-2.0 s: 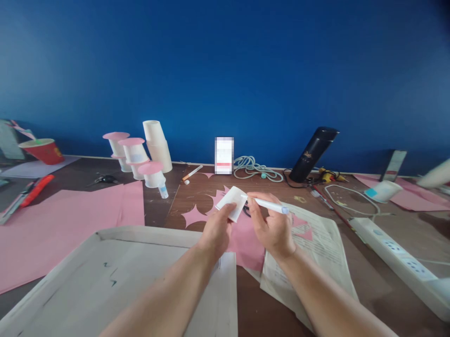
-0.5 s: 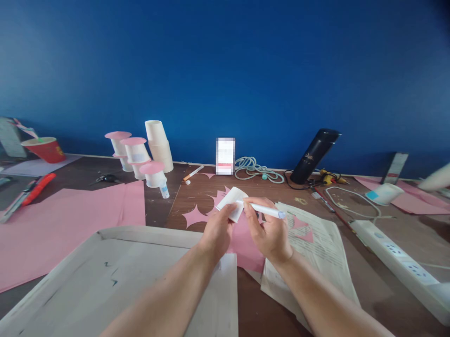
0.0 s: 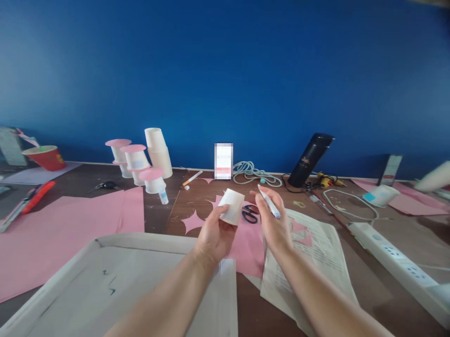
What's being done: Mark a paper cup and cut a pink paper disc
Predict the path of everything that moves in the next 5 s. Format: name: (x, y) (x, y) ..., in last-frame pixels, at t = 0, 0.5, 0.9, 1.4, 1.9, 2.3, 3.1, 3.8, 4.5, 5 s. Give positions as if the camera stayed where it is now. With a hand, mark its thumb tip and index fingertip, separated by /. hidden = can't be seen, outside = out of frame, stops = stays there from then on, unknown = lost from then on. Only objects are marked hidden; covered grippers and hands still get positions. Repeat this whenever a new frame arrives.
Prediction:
white marker pen: (269, 202) (258, 209) (255, 209) (270, 202) (269, 217) (267, 216) stops
right hand: (259, 197)/(260, 189) (244, 201)/(239, 197) (240, 203)/(239, 196) (260, 201)/(259, 190) (252, 212)/(250, 202) (249, 211)/(247, 202) (248, 212)/(246, 202) (249, 211)/(246, 202) (248, 212)/(245, 203) (247, 213)/(242, 204)

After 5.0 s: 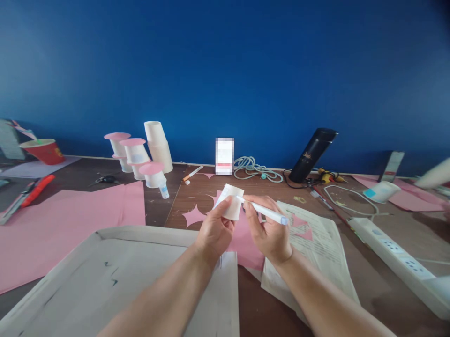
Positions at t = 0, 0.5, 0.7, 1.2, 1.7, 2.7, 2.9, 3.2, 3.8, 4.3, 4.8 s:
white paper cup: (231, 201) (231, 201) (231, 201) (230, 201) (230, 202) (233, 201) (237, 204) (240, 203) (233, 202) stops
white marker pen: (266, 211) (264, 211) (264, 212) (262, 213) (261, 213) (272, 196) (264, 197) (263, 202) (263, 199) (280, 197) (270, 208)
left hand: (230, 198)/(229, 195) (230, 197)/(228, 195) (230, 197)/(228, 195) (230, 198)/(228, 195) (230, 197)/(228, 195) (232, 197)/(231, 195) (234, 199)/(234, 197) (232, 197)/(234, 193) (244, 205)/(242, 196) (233, 199)/(231, 197) (235, 200)/(233, 195)
right hand: (249, 207)/(244, 198) (247, 207)/(243, 199) (247, 208)/(243, 199) (245, 210)/(241, 201) (243, 211)/(239, 202) (263, 189)/(261, 182) (253, 192)/(245, 184) (250, 192)/(242, 187) (253, 193)/(246, 185) (269, 193)/(267, 180) (253, 202)/(250, 194)

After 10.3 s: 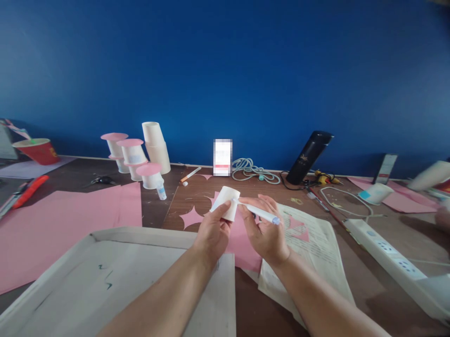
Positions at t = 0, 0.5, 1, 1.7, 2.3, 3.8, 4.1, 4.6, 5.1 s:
left hand: (230, 201)/(227, 197) (230, 201)/(227, 197) (230, 201)/(227, 197) (229, 200)/(226, 193) (230, 200)/(227, 193) (237, 203)/(236, 195) (238, 204)/(238, 198) (236, 204)/(236, 195) (235, 204)/(233, 196)

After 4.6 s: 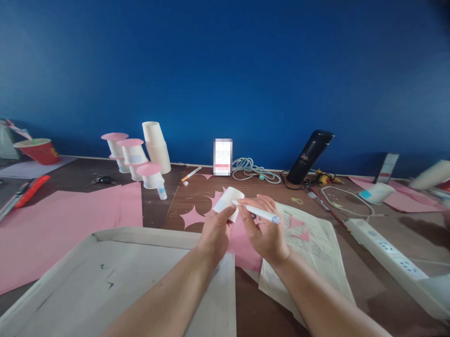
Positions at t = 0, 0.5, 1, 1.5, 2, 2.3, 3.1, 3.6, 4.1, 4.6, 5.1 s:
white marker pen: (257, 211) (258, 210) (259, 210) (260, 210) (261, 209) (268, 209) (266, 206) (264, 206) (263, 206) (261, 208) (259, 209)
left hand: (237, 204)/(236, 195) (235, 204)/(233, 196) (232, 203)/(231, 197) stops
right hand: (242, 208)/(238, 203) (243, 208)/(239, 203) (243, 208)/(240, 202) (244, 208)/(240, 203) (244, 207)/(239, 201) (250, 205)/(246, 199) (250, 202)/(248, 195) (249, 202)/(247, 196) (248, 203)/(244, 198) (246, 204)/(242, 200) (244, 205)/(239, 202)

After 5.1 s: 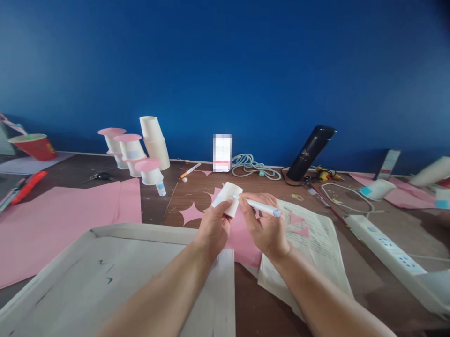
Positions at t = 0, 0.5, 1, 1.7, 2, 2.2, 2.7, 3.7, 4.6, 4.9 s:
white paper cup: (229, 198) (229, 199) (231, 199) (231, 200) (231, 201) (231, 200) (230, 200) (228, 199) (233, 194) (242, 196)
white marker pen: (259, 205) (265, 205) (268, 202) (265, 202) (265, 202) (264, 201) (265, 203) (264, 202) (255, 197) (260, 197)
left hand: (232, 199)/(229, 190) (232, 199)/(229, 191) (238, 201)/(237, 194) (238, 202)/(239, 195) (238, 202)/(238, 194) (238, 201)/(237, 193) (236, 201)/(233, 190) (231, 198)/(228, 189) (240, 199)/(240, 185) (257, 221)/(255, 194)
right hand: (244, 201)/(239, 198) (246, 201)/(242, 196) (249, 198)/(246, 194) (247, 198)/(244, 195) (248, 199)/(244, 196) (248, 198)/(244, 195) (247, 199)/(244, 196) (248, 199)/(243, 196) (258, 184)/(235, 185) (265, 183)/(235, 188)

